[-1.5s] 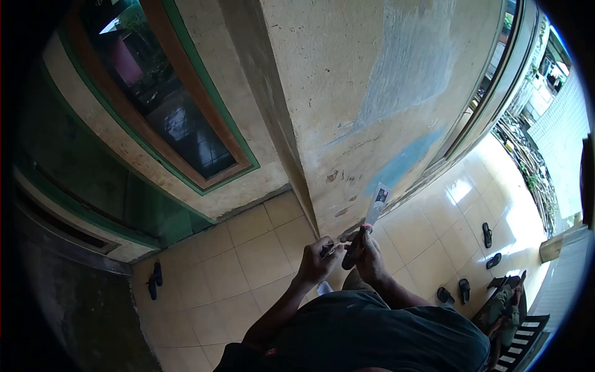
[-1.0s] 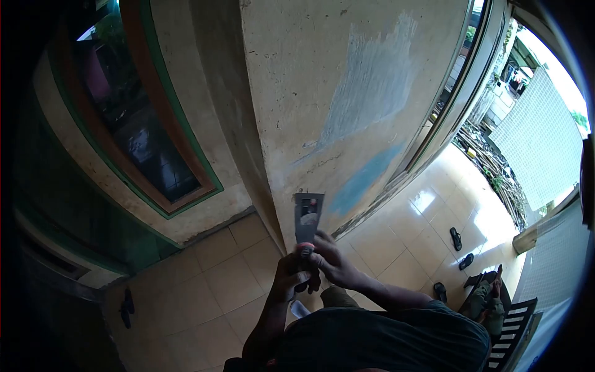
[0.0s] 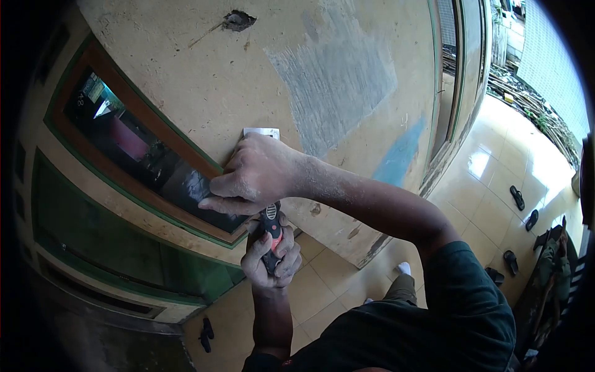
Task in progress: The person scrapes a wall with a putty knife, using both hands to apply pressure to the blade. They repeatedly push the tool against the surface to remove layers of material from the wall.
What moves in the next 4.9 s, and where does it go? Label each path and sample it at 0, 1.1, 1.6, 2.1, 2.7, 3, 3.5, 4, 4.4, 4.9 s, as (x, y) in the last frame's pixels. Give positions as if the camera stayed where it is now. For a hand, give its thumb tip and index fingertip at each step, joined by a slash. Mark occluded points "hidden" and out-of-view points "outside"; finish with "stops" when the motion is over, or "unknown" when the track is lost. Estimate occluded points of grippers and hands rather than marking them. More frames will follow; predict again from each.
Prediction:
putty knife with black and red handle: (268, 205) (312, 170) (315, 163) (318, 162) (312, 166) (320, 175) (310, 168) (317, 175) (315, 173) (306, 156)
left hand: (260, 235)/(282, 219) (314, 195)/(334, 180) (318, 189)/(337, 173) (325, 189)/(343, 172) (314, 195)/(335, 178) (324, 202)/(344, 187) (309, 199)/(331, 185) (318, 208)/(341, 192) (314, 200)/(335, 188) (306, 188)/(328, 176)
right hand: (209, 206)/(239, 187) (285, 186)/(286, 171) (288, 178)/(290, 167) (288, 178)/(285, 165) (279, 182)/(274, 172) (282, 191)/(289, 178) (277, 179)/(275, 170) (286, 193)/(284, 183) (285, 186)/(289, 174) (271, 167)/(274, 155)

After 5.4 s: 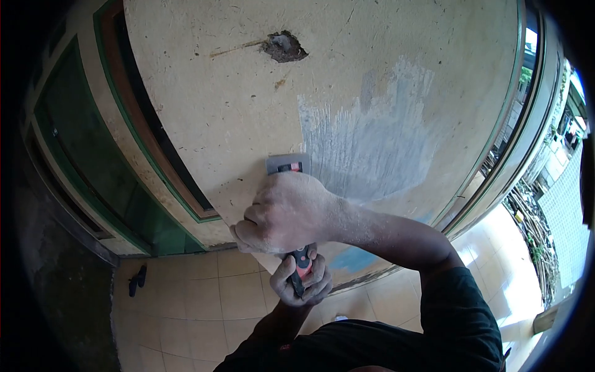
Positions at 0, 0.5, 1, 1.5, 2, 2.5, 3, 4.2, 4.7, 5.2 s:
putty knife with black and red handle: (297, 231) (294, 231) (283, 219) (289, 228) (279, 227) (281, 210) (309, 239) (313, 216) (310, 203) (309, 224)
left hand: (283, 257)/(311, 254) (279, 261)/(309, 256) (264, 246)/(294, 242) (269, 257)/(301, 255) (258, 249)/(288, 250) (264, 240)/(293, 237) (294, 268)/(316, 262) (301, 245)/(325, 241) (297, 232)/(322, 231) (298, 251)/(324, 247)
right hand: (248, 233)/(262, 221) (243, 231)/(261, 220) (236, 217)/(251, 206) (236, 231)/(255, 221) (235, 221)/(253, 212) (216, 202)/(249, 194) (237, 238)/(274, 219) (266, 215)/(285, 203) (254, 201)/(274, 187) (253, 221)/(272, 206)

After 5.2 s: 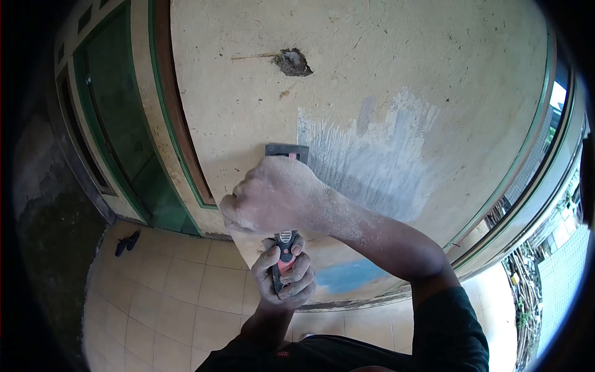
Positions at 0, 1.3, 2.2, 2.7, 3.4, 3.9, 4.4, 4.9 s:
putty knife with black and red handle: (286, 225) (283, 223) (291, 221) (295, 220) (302, 213) (317, 234) (316, 216) (305, 235)
left hand: (270, 247)/(295, 250) (265, 241)/(291, 247) (274, 238)/(300, 245) (277, 235)/(303, 243) (284, 229)/(309, 236) (301, 246)/(327, 256) (298, 228)/(324, 236) (286, 243)/(313, 252)
right hand: (238, 209)/(258, 199) (243, 192)/(264, 194) (241, 190)/(268, 194) (246, 188)/(273, 191) (257, 174)/(280, 183) (270, 202)/(295, 210) (267, 181)/(296, 189) (258, 205)/(283, 205)

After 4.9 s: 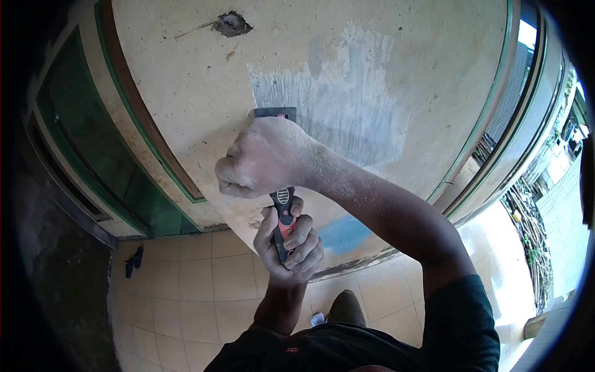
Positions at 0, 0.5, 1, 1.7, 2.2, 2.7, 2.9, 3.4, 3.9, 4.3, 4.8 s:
putty knife with black and red handle: (282, 190) (271, 181) (265, 181) (306, 156) (384, 274) (396, 305) (400, 316) (380, 330) (303, 345) (286, 335) (315, 280)
folded piece of sandpaper: hidden hidden hidden hidden hidden hidden hidden (370, 340) (288, 354) (267, 344) (283, 291)
left hand: (265, 202)/(293, 205) (257, 199)/(286, 202) (251, 197)/(276, 201) (284, 179)/(318, 184) (372, 284)/(375, 289) (394, 311)/(391, 309) (404, 321)/(398, 321) (386, 342)/(381, 342) (297, 367)/(306, 353) (270, 358)/(285, 349) (300, 302)/(313, 293)
right hand: (229, 170)/(253, 164) (211, 164)/(237, 157) (214, 158)/(236, 153) (243, 136)/(269, 131) (402, 245)/(395, 262) (394, 305)/(386, 313) (399, 313)/(391, 322) (381, 329)/(364, 333) (302, 353)/(296, 355) (282, 348)/(272, 345) (350, 274)/(352, 278)

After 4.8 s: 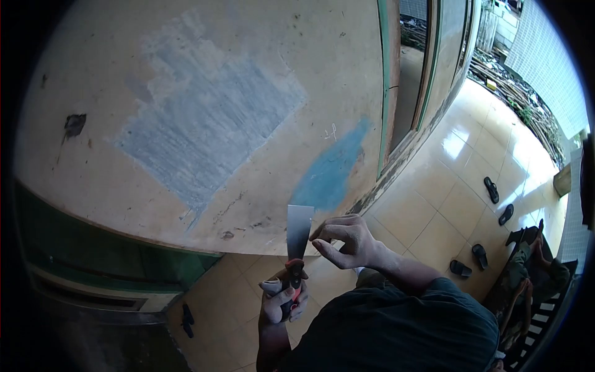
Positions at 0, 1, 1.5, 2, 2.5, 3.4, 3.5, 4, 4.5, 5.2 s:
putty knife with black and red handle: (296, 260) (271, 166) (283, 162) (298, 144) (299, 158) (306, 139) (306, 138) (298, 150) (306, 139) (301, 140)
folded piece of sandpaper: (272, 286) (236, 197) (252, 192) (267, 175) (274, 195) (281, 174) (278, 172) (277, 190) (282, 177) (275, 173)
left hand: (290, 289)/(304, 272) (248, 194)/(272, 190) (267, 183)/(285, 180) (285, 165)/(296, 163) (294, 183)/(299, 180) (301, 162)/(306, 164) (297, 160)/(302, 163) (296, 176)/(300, 177) (299, 163)/(305, 167) (292, 160)/(301, 161)
right hand: (316, 243)/(324, 244) (239, 139)/(269, 154) (253, 134)/(279, 146) (274, 115)/(295, 132) (277, 135)/(301, 148) (282, 113)/(303, 128) (285, 110)/(305, 128) (275, 132)/(299, 145) (283, 115)/(306, 129) (271, 115)/(296, 128)

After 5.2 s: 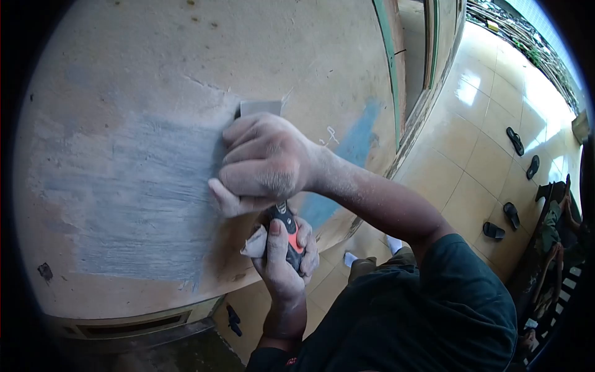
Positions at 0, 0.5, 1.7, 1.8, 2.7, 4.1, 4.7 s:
putty knife with black and red handle: (276, 193) (276, 205) (288, 177) (292, 194) (363, 202) (408, 179) (302, 178)
folded piece of sandpaper: (255, 243) (256, 260) (261, 226) (267, 249) (339, 230) hidden hidden
left hand: (273, 221)/(289, 210) (271, 239)/(295, 224) (279, 200)/(302, 194) (283, 222)/(307, 212) (362, 217)/(369, 219) (443, 184)/(442, 163) (341, 172)/(321, 157)
right hand: (211, 187)/(261, 186) (216, 206)/(261, 205) (227, 158)/(266, 163) (229, 183)/(271, 183) (347, 136)/(359, 160) (429, 192)/(417, 192) (345, 182)/(337, 190)

